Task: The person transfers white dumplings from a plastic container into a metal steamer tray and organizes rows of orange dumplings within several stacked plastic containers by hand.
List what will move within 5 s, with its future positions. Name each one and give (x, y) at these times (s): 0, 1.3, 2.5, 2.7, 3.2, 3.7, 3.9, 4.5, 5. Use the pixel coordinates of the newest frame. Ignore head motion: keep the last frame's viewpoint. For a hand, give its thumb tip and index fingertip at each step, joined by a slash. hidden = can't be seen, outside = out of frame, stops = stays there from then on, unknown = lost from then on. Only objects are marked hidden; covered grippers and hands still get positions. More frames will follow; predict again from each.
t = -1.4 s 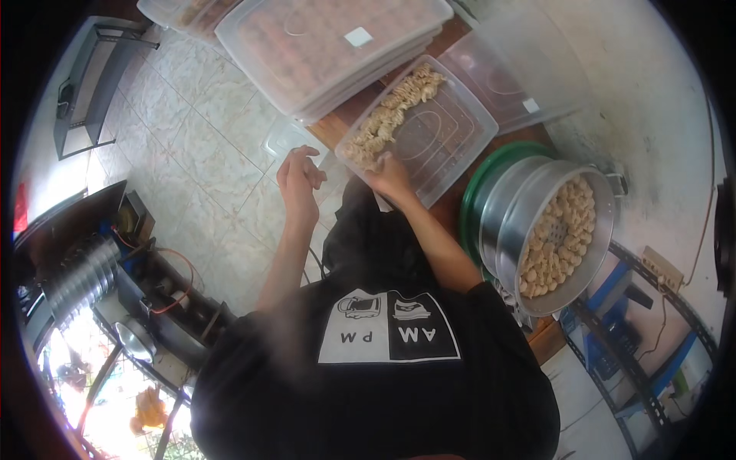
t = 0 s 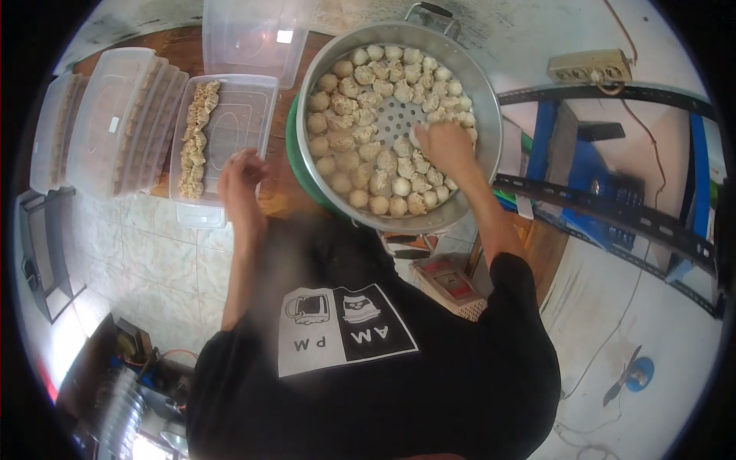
white dumpling: hidden (204, 95) (417, 115) (419, 124) hidden hidden hidden hidden hidden
white dumpling: hidden hidden (211, 89) (211, 89) (211, 89) (226, 88) (182, 119) (304, 97) (428, 103)
left hand: (235, 157)/(252, 151) (145, 204)/(159, 194) (243, 153)/(265, 151) (211, 171)/(234, 167) (177, 167)/(196, 165) (150, 205)/(163, 202) (151, 169)/(167, 162) (202, 134)/(240, 126) (246, 110)/(269, 89)
right hand: (421, 128)/(435, 142) (203, 108)/(206, 100) (419, 117)/(428, 109) (421, 129)/(428, 119) (207, 114)/(215, 102) (229, 92)/(232, 86) (190, 119)/(185, 114) (214, 140)/(241, 154) (436, 96)/(443, 111)

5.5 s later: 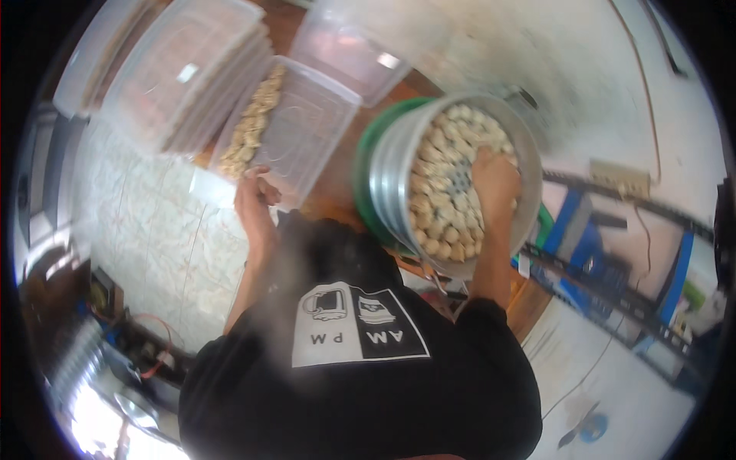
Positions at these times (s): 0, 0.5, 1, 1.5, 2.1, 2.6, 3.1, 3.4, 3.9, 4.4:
white dumpling: hidden (277, 103) (238, 129) (354, 137) (462, 159) hidden hidden hidden hidden hidden
white dumpling: hidden hidden hidden hidden hidden hidden (268, 124) (274, 116) (264, 126) (485, 160)
left hand: (245, 173)/(266, 169) (194, 151)/(212, 148) (233, 116)/(254, 116) (342, 145)/(370, 143) (294, 162)/(309, 160) (220, 164)/(232, 163) (189, 181)/(201, 180) (197, 151)/(210, 150) (247, 114)/(273, 116) (356, 149)/(382, 145)
right hand: (481, 149)/(487, 163) (276, 113)/(277, 96) (232, 140)/(225, 120) (356, 147)/(352, 172) (461, 158)/(468, 171) (286, 126)/(298, 112) (268, 133)/(269, 123) (278, 122)/(280, 118) (273, 132)/(288, 148) (503, 153)/(490, 174)

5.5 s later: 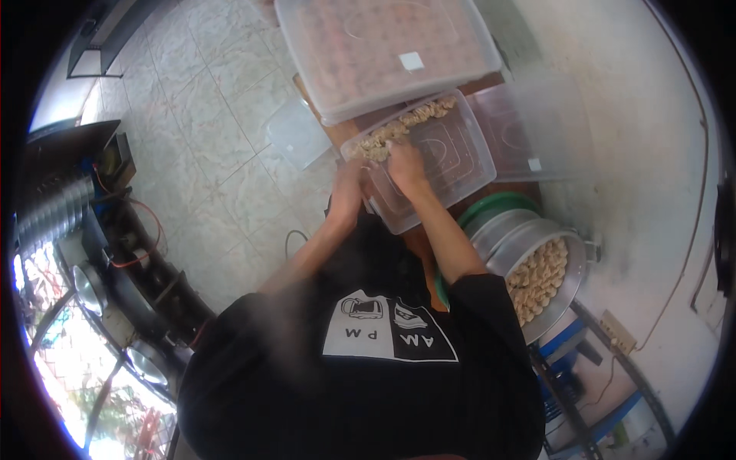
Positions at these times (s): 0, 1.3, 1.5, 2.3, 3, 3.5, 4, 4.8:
white dumpling: (388, 147) (524, 298) (522, 297) hidden hidden hidden hidden hidden
white dumpling: hidden (431, 195) (431, 195) (386, 150) (466, 189) (537, 299) (522, 287) hidden
left hand: (358, 157)/(375, 169) (469, 227)/(471, 224) (443, 225)/(447, 223) (344, 157)/(354, 159) (467, 168)/(477, 183) (525, 261)/(529, 266) (456, 226)/(461, 222) (453, 190)/(454, 196)
right hand: (396, 156)/(390, 146) (513, 288)/(519, 286) (511, 282)/(516, 283) (378, 161)/(387, 154) (476, 212)/(470, 216) (541, 296)/(525, 298) (522, 280)/(515, 289) (516, 358)/(500, 374)

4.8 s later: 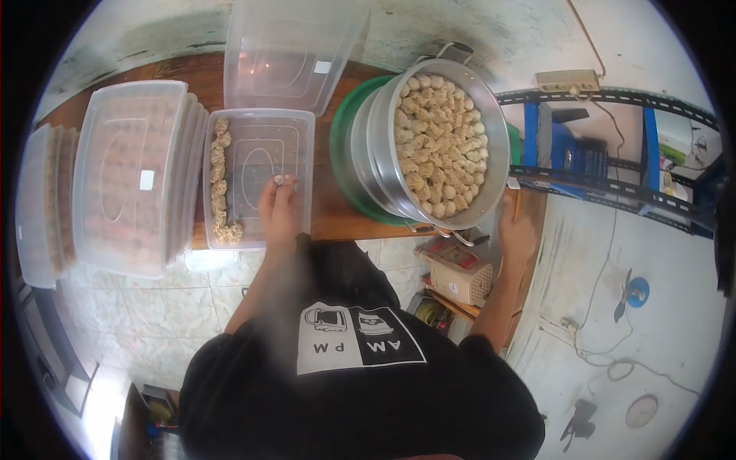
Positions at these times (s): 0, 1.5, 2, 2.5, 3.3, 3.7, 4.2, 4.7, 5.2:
perforated metal steamer tray: hidden (524, 213) (471, 151) (455, 156) (451, 147) stops
white dumpling: (233, 233) (233, 233) (233, 233) (233, 233) (238, 217) (231, 219) (309, 183) (431, 133) (401, 141)
left hand: (286, 180)/(295, 180) (313, 190)/(286, 146) (406, 137)/(405, 125) (393, 140)/(382, 132) (205, 269)/(211, 264) (219, 190)/(241, 182) (283, 159)/(311, 149) (395, 147)/(400, 118) (239, 290)/(250, 268)
right hand: (508, 205)/(514, 228) (460, 207)/(454, 196) (454, 208)/(445, 202) (454, 211)/(444, 206) (233, 227)/(239, 208) (247, 219)/(229, 193) (340, 188)/(353, 180) (433, 124)/(434, 135) (400, 147)/(393, 139)

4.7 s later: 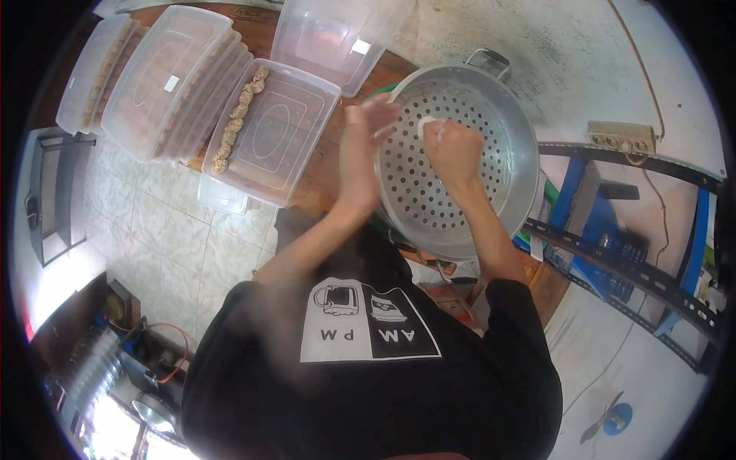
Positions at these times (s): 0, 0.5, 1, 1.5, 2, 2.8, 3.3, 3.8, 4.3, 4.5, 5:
white dumpling: (427, 128) (397, 134) hidden hidden hidden (385, 135) stops
white dumpling: (219, 164) (219, 164) (219, 164) (219, 170) (224, 145) (425, 143) (396, 115) hidden hidden hidden hidden
left hand: (350, 109)/(385, 95) (198, 216)/(218, 203) (176, 201)/(193, 197) (180, 176)/(194, 174) (214, 131)/(231, 129) (230, 181)/(250, 175) (230, 178)/(250, 177) (178, 190)/(193, 190) (176, 185)/(190, 185) (182, 178)/(195, 180) (220, 136)/(235, 135)
right hand: (433, 120)/(436, 136) (398, 141)/(393, 130) (262, 148)/(258, 139) (224, 169)/(223, 167) (228, 140)/(246, 144) (422, 148)/(424, 141) (396, 119)/(390, 111) (314, 97)/(322, 90) (220, 165)/(230, 156) (223, 158)/(232, 155) (215, 152)/(219, 143)

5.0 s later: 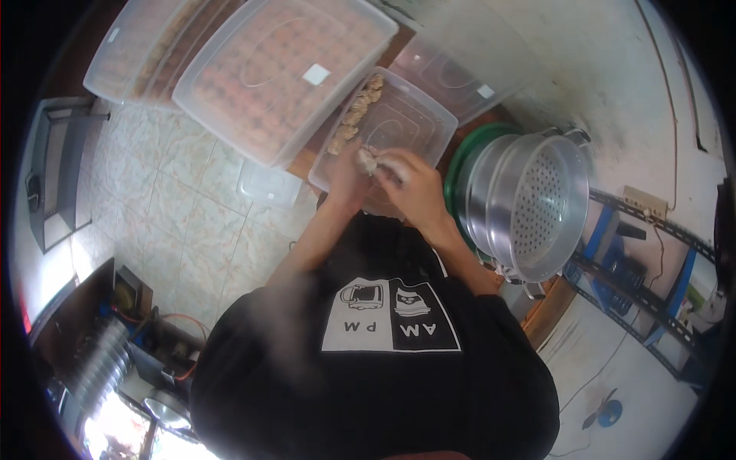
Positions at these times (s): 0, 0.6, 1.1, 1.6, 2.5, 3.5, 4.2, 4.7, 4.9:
white dumpling: (367, 161) (533, 200) (508, 150) hidden hidden (508, 153) hidden hidden hidden
white dumpling: (336, 146) (336, 146) (336, 146) (336, 146) (342, 155) (532, 154) hidden hidden hidden
left hand: (353, 143)/(372, 147) (516, 188)/(525, 183) (377, 200)/(384, 196) (302, 216)/(314, 216) (302, 158)/(317, 162) (415, 181)/(421, 177) (352, 212)/(359, 210) (282, 194)/(294, 199) (297, 161)/(309, 160)
right hand: (379, 170)/(384, 161) (535, 196)/(523, 200) (506, 154)/(508, 151) (552, 133)/(551, 130) (351, 159)/(351, 151) (536, 153)/(535, 159) (482, 144)/(483, 134) (346, 134)/(350, 127) (352, 148)/(346, 136)

